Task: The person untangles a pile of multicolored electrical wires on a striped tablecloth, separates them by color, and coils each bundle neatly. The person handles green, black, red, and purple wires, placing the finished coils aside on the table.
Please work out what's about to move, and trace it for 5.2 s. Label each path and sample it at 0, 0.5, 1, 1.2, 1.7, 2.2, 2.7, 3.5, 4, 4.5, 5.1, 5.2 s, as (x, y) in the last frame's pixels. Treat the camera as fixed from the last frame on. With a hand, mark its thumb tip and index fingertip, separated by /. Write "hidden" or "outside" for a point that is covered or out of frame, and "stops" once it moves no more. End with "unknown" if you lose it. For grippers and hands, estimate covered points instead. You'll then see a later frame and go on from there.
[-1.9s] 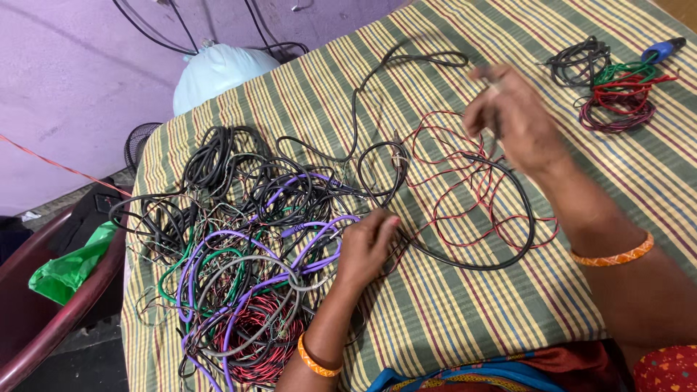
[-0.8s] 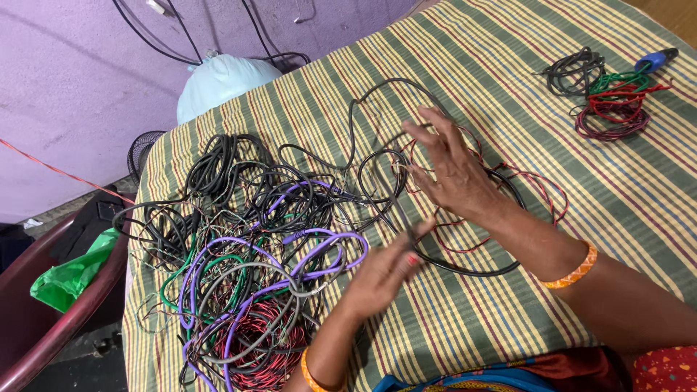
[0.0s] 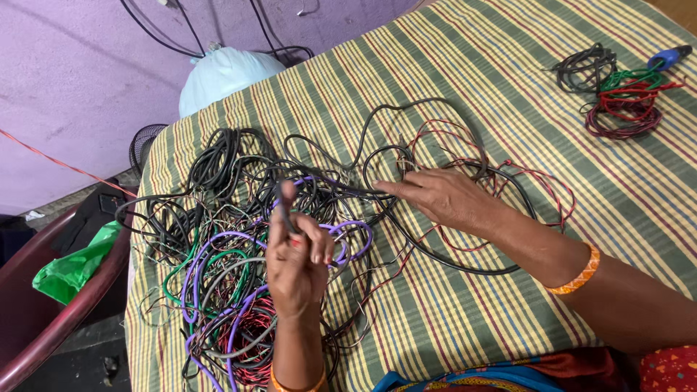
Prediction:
thick dark gray cable: (419, 101) (418, 135) (392, 223) (398, 223) (295, 187) (301, 236) (316, 221) (388, 237) (383, 256) (267, 256) (278, 250) (289, 246)
left hand: (299, 234)/(290, 187) (290, 215)/(253, 184) (366, 235)/(373, 198) (375, 269)/(413, 241) (255, 270)/(288, 202) (252, 230)/(241, 183) (315, 223)/(296, 187) (379, 277)/(405, 227) (400, 326)/(427, 247) (243, 314)/(244, 213) (283, 244)/(238, 190) (303, 241)/(259, 188)
right hand: (412, 199)/(379, 184) (406, 258)/(377, 239) (416, 222)/(415, 201) (425, 189)/(407, 170) (387, 213)/(363, 185) (394, 263)/(361, 248) (397, 277)/(378, 270) (402, 229)/(393, 211) (402, 208)/(395, 210) (376, 241)/(352, 224) (380, 282)/(365, 269) (386, 287)/(373, 275)

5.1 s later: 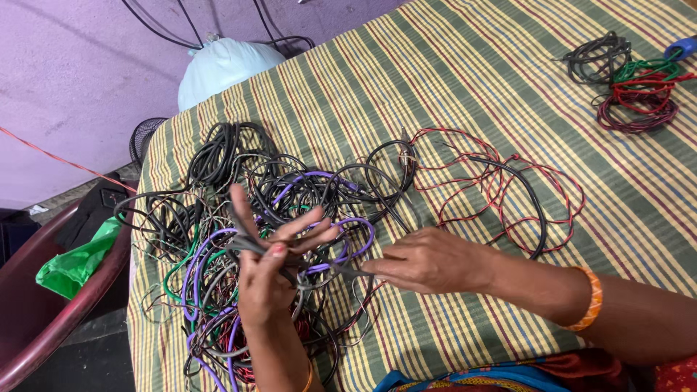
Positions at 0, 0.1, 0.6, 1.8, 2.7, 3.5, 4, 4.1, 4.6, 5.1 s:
thick dark gray cable: (278, 248) (288, 244) (344, 256) (294, 249) (296, 249) (300, 276) (384, 266) (401, 277) (383, 294) (270, 284)
left hand: (282, 242)/(236, 187) (302, 239)/(258, 185) (367, 289)/(367, 220) (273, 274)/(272, 181) (340, 246)/(251, 208) (354, 261)/(252, 238) (424, 296)/(388, 204) (426, 327)/(432, 233) (373, 348)/(423, 237) (240, 334)/(245, 199)
right hand: (381, 280)/(367, 267) (388, 285)/(375, 272) (398, 266)/(383, 253) (382, 274)/(374, 253) (370, 288)/(366, 280) (389, 283)/(363, 259) (426, 202)/(410, 194) (423, 199)/(414, 185) (400, 204)/(395, 172) (398, 193)/(375, 173)

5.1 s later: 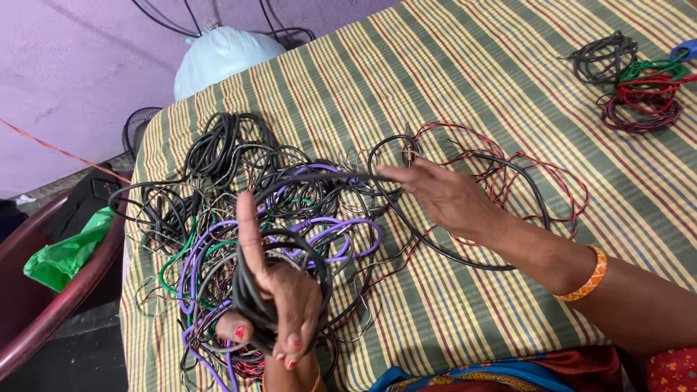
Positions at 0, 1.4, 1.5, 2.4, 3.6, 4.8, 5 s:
thick dark gray cable: (272, 278) (362, 247) (365, 246) (352, 237) (386, 299) (372, 299) (377, 303)
left hand: (242, 328)/(248, 191) (379, 281)/(384, 205) (381, 282)/(391, 212) (357, 234)/(356, 235) (374, 349)/(389, 343) (351, 359)/(344, 338) (360, 362)/(352, 338)
right hand: (402, 188)/(379, 167) (403, 293)/(398, 275) (402, 294)/(399, 275) (404, 309)/(395, 291) (434, 343)/(369, 229) (417, 284)/(371, 258) (417, 257)/(385, 240)

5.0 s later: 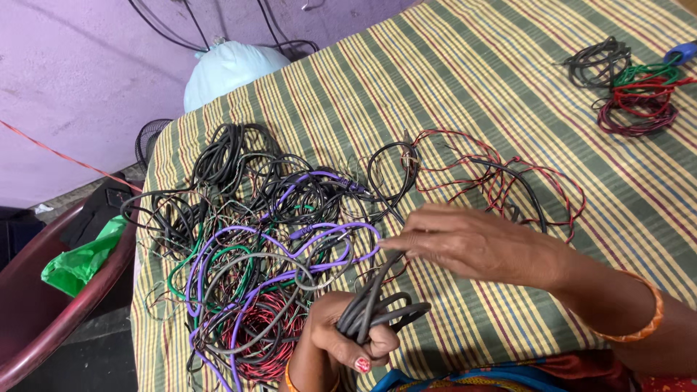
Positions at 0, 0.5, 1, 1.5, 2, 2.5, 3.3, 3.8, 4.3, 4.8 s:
thick dark gray cable: (376, 305) (358, 284) (383, 306) (392, 303) (404, 303) (424, 292) (422, 314) (419, 311) (399, 254) (377, 233)
left hand: (359, 364)/(352, 341) (329, 342)/(324, 332) (369, 349)/(371, 342) (368, 349)/(364, 339) (402, 362)/(394, 359) (428, 356)/(429, 339) (394, 352)/(402, 354) (374, 336)/(385, 339) (366, 282)/(370, 294) (348, 229)/(358, 241)
right hand: (414, 259)/(383, 243) (493, 263)/(483, 236) (433, 181)/(414, 170) (411, 183)/(389, 188) (396, 186)/(383, 196) (399, 191)/(381, 208) (405, 175)/(389, 184) (406, 188)/(392, 200) (393, 215)/(383, 231) (404, 268)/(375, 213)

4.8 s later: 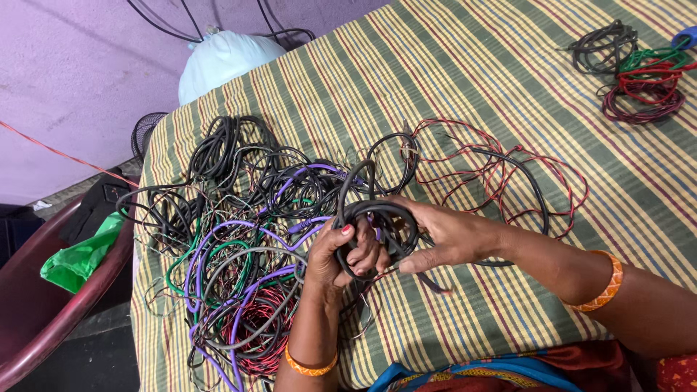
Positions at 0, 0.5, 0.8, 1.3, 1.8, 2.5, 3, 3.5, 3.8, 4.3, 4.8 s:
thick dark gray cable: (376, 229) (383, 222) (377, 214) (341, 208) (319, 214) (327, 216) (342, 225) (362, 225) (370, 223) (377, 215) (372, 205)
left hand: (346, 225)/(356, 237) (359, 207)/(328, 166) (357, 203)/(341, 169) (314, 194)/(312, 172) (268, 199)/(286, 182) (285, 216)/(293, 191) (284, 218)/(310, 195) (300, 228)/(328, 203) (354, 221)/(344, 209) (358, 212)/(338, 205) (351, 207)/(343, 201)
right hand: (403, 264)/(373, 208) (402, 256)/(378, 210) (418, 240)/(422, 219) (425, 293)/(437, 291) (440, 200)/(425, 187) (412, 239)/(385, 224) (414, 207)/(392, 177) (385, 248)/(375, 190) (395, 239)/(380, 176) (393, 225)/(384, 185) (394, 208)/(390, 159)

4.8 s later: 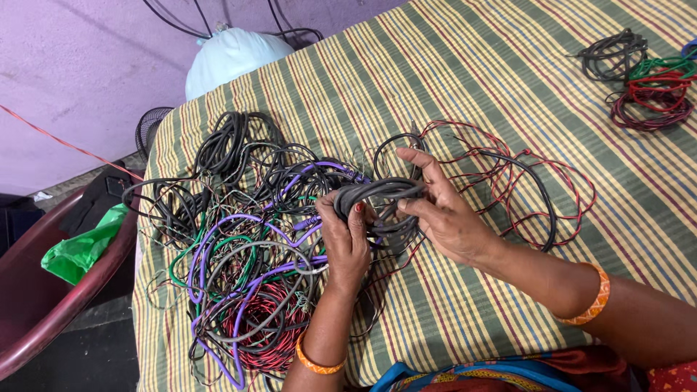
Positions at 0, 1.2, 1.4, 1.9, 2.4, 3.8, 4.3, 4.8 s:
thick dark gray cable: (379, 201) (382, 209) (376, 202) (375, 209) (367, 211) (355, 205) (331, 211) (362, 229)
left hand: (358, 203)/(349, 197) (354, 211)/(340, 196) (353, 205)/(342, 188) (343, 206)/(339, 198) (338, 216)/(329, 208) (324, 208)/(332, 200) (310, 205)/(328, 201) (367, 209)/(376, 203)
right hand: (402, 205)/(398, 156) (397, 217)/(383, 211) (397, 213)/(383, 216) (387, 231)/(397, 221) (393, 228)/(391, 191) (387, 237)/(372, 186) (390, 258)/(375, 221) (390, 291)/(364, 239)

